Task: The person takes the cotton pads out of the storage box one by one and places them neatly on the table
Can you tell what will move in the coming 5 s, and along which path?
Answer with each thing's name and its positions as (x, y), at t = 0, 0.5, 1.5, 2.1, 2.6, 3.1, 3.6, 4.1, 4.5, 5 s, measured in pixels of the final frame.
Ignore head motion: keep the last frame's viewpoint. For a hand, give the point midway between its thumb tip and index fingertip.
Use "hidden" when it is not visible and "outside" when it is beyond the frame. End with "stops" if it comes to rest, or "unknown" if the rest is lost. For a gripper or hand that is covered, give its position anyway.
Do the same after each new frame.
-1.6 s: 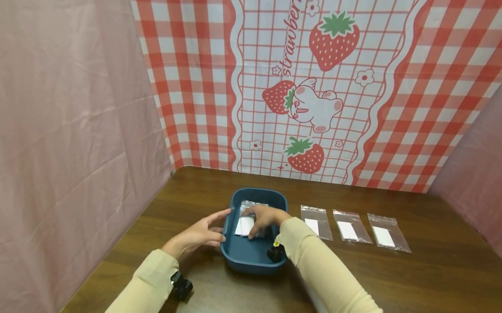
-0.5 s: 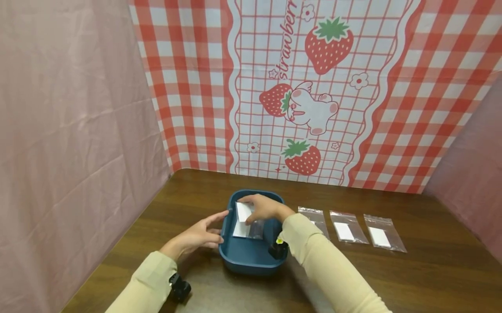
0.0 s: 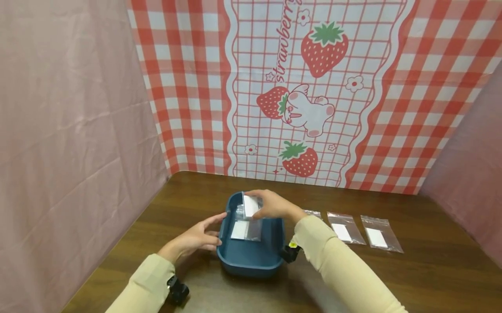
clear zip bag with white cotton pad: (253, 206) (271, 207) (306, 240) (316, 266) stops
right hand: (253, 205) (270, 205) (303, 239) (313, 266) (314, 273) (313, 269) (308, 256) (300, 241) (293, 229) (284, 221)

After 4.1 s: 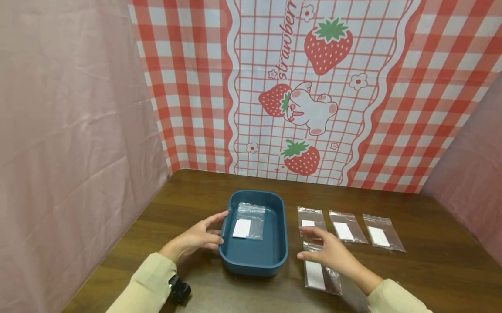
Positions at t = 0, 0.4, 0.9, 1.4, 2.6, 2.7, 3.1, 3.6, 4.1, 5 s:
clear zip bag with white cotton pad: (249, 222) (249, 222) (249, 222) (249, 222) (249, 222) (249, 222) (249, 222) (246, 222) (245, 220) (244, 211)
right hand: (302, 241) (295, 229) (286, 220) (272, 210) (251, 193) (250, 194) (245, 206) (245, 227) (246, 225) (247, 213)

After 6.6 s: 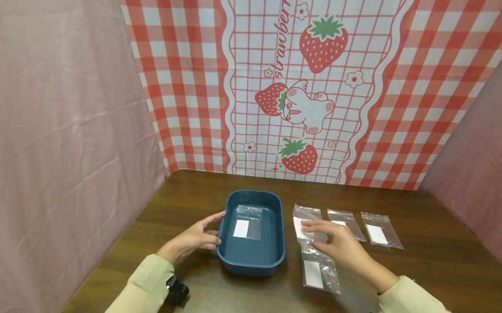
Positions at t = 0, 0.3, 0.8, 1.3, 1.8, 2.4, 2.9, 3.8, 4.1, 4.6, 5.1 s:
clear zip bag with white cotton pad: (307, 229) (324, 241) (348, 260) (350, 266) (350, 269) (356, 265) stops
right hand: (310, 236) (331, 250) (355, 266) (358, 282) (359, 280) (342, 250) (326, 236) (295, 216) (282, 209) (267, 193) (251, 190)

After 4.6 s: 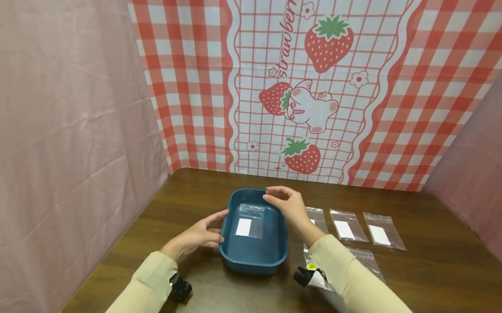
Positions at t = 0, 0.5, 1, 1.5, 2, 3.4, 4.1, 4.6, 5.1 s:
clear zip bag with white cotton pad: (250, 222) (250, 222) (250, 222) (247, 221) (246, 219) (262, 215) (287, 224) (315, 242) (352, 260)
right hand: (270, 192) (254, 189) (246, 208) (249, 227) (250, 224) (264, 214) (288, 225) (317, 243) (352, 260)

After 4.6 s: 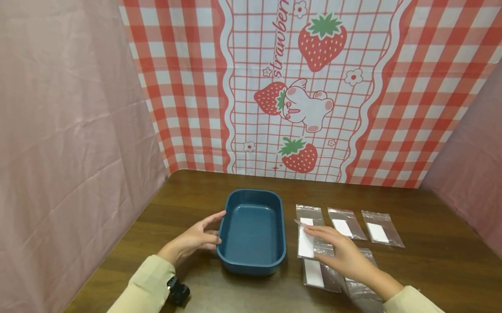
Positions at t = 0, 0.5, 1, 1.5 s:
clear zip bag with white cotton pad: (311, 242) (349, 259) (383, 265) (402, 276)
right hand: (313, 243) (349, 259) (383, 268) (400, 275)

